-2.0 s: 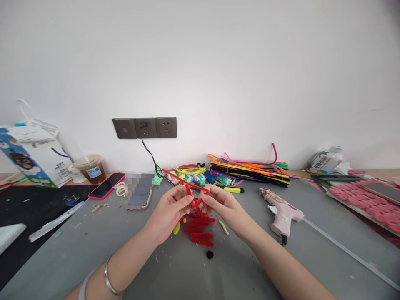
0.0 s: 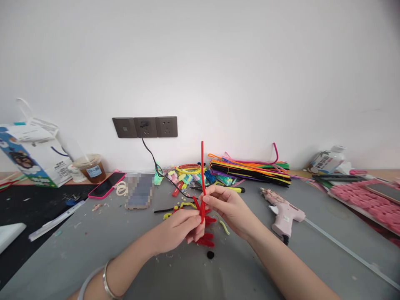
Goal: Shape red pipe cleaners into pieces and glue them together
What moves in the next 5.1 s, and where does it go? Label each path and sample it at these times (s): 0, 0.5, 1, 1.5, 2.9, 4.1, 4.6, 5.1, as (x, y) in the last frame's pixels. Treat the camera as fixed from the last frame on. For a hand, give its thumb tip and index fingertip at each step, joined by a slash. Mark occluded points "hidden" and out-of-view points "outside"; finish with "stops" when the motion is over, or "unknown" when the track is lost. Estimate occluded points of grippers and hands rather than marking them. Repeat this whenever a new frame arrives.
left hand: (205, 214)/(196, 236) (202, 213)/(194, 223) (195, 206)/(194, 224) (195, 208)/(195, 224) (199, 218)/(205, 227) (198, 199)/(195, 203) (196, 197)/(194, 198) (195, 197)/(194, 197)
right hand: (202, 197)/(205, 198) (203, 192)/(206, 195) (205, 191)/(207, 191) (204, 192)/(208, 196) (207, 208)/(211, 211) (201, 201)/(203, 208) (205, 196)/(207, 205) (209, 193)/(211, 202)

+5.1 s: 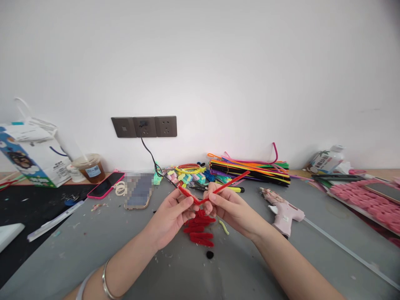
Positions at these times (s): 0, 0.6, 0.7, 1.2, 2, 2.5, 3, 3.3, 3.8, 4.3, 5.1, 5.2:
red pipe cleaner: (203, 201) (208, 218) (207, 217) (205, 210) (204, 208) (206, 208) (202, 197) (198, 204) (194, 200) (201, 208) (201, 209) (199, 204)
left hand: (195, 197)/(193, 197) (207, 226)/(205, 224) (208, 227)/(205, 228) (205, 213)/(205, 220) (206, 216)/(208, 219) (204, 213)/(208, 221) (195, 195)/(199, 199) (197, 198)/(199, 200) (194, 196)/(194, 199) (205, 215)/(205, 224) (204, 210)/(206, 222) (203, 209)/(205, 216)
right hand: (208, 193)/(211, 202) (207, 218)/(208, 213) (206, 220)/(204, 212) (203, 207)/(205, 211) (200, 202)/(205, 205) (208, 203)/(209, 206) (206, 197)/(204, 200) (200, 206)/(198, 209) (197, 205)/(196, 207) (205, 209)/(207, 212) (202, 201)/(209, 200) (200, 202)/(207, 199)

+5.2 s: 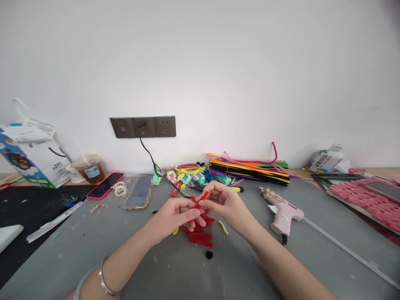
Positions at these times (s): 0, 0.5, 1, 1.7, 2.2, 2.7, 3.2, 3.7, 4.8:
red pipe cleaner: (198, 204) (196, 203) (197, 203) (192, 198) (193, 200) (190, 204) (194, 204) (191, 200) (193, 195)
left hand: (202, 209)/(204, 216) (200, 208)/(200, 218) (197, 207)/(200, 217) (193, 200)/(195, 211) (194, 202)/(194, 213) (196, 205)/(188, 204) (194, 202)/(187, 213) (192, 201)/(193, 203) (194, 198)/(194, 199)
right hand: (199, 202)/(206, 199) (198, 197)/(203, 199) (201, 194)/(199, 194) (198, 197)/(192, 196) (197, 199)/(193, 201) (195, 201)/(194, 207) (196, 204)/(194, 207) (197, 199)/(198, 204) (193, 199)/(196, 205)

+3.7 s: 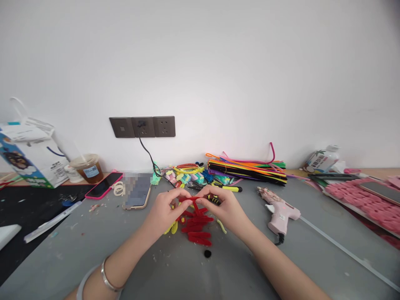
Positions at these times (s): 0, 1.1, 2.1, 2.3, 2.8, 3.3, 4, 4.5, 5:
red pipe cleaner: (190, 199) (192, 194) (180, 195) (183, 196) (187, 197) (180, 192) (184, 199) (184, 199) (186, 203)
folded red pipe cleaner piece: hidden hidden (201, 196) (199, 195) (193, 196) (186, 194) (188, 197) (189, 198) hidden
folded red pipe cleaner piece: hidden hidden (204, 218) (204, 218) (204, 218) (198, 217) (195, 201) (195, 200) (197, 207)
left hand: (191, 201)/(192, 203) (193, 197)/(193, 198) (178, 184)/(184, 184) (184, 188)/(189, 187) (198, 201)/(199, 197) (188, 195)/(192, 190) (191, 197)/(197, 192) (198, 203)/(200, 199) (199, 202)/(195, 217)
right hand: (196, 198)/(197, 203) (192, 199)/(195, 204) (206, 202)/(200, 199) (198, 197)/(201, 196) (196, 202)/(199, 205) (207, 221)/(202, 220) (193, 200)/(199, 208) (197, 200)/(204, 199) (200, 201)/(200, 204)

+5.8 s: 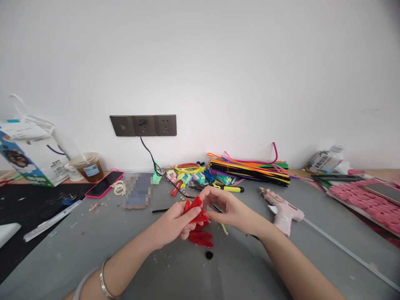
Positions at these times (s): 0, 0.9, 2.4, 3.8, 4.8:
red pipe cleaner: (189, 207) (188, 203) (182, 197) (180, 197) (160, 178)
folded red pipe cleaner piece: hidden hidden (198, 223) (202, 204) hidden
left hand: (203, 205)/(196, 217) (197, 202)/(197, 215) (191, 202)/(196, 198) (180, 185)/(187, 183) (171, 176)/(169, 172)
right hand: (203, 213)/(200, 206) (202, 197)/(203, 202) (204, 192)/(198, 197) (208, 208)/(204, 207) (193, 232)/(192, 218)

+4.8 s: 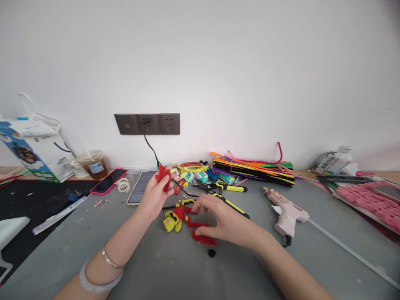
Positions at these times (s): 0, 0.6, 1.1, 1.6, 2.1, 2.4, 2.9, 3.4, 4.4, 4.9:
red pipe cleaner: (163, 176) (179, 185) (196, 203) (209, 230) (212, 244) (207, 236) (204, 230) (204, 227) stops
bunch of folded red pipe cleaner pieces: (202, 237) (206, 200) (199, 205) hidden hidden hidden hidden hidden hidden hidden
bundle of multicolored pipe cleaners: (253, 169) (253, 169) (253, 169) (253, 169) (253, 169) (253, 169) (253, 169) (252, 167) (260, 159) (252, 170)
yellow and red pipe cleaner bear: (175, 219) (175, 219) (175, 219) (175, 219) (173, 212) (162, 209) stops
left hand: (175, 174)/(172, 170) (189, 187)/(190, 181) (204, 206)/(204, 199) (212, 238)/(209, 234) (215, 253)/(209, 242) (208, 243)/(205, 235) (202, 239)/(206, 227) (205, 239)/(210, 219) stops
right hand: (196, 229)/(195, 216) (199, 202)/(206, 202) (194, 210)/(205, 209) (223, 175)/(223, 194) (196, 215)/(193, 219) (203, 204)/(207, 211) (236, 172)/(235, 162) (240, 170)/(237, 162) (253, 159)/(247, 155) (240, 166)/(240, 168)

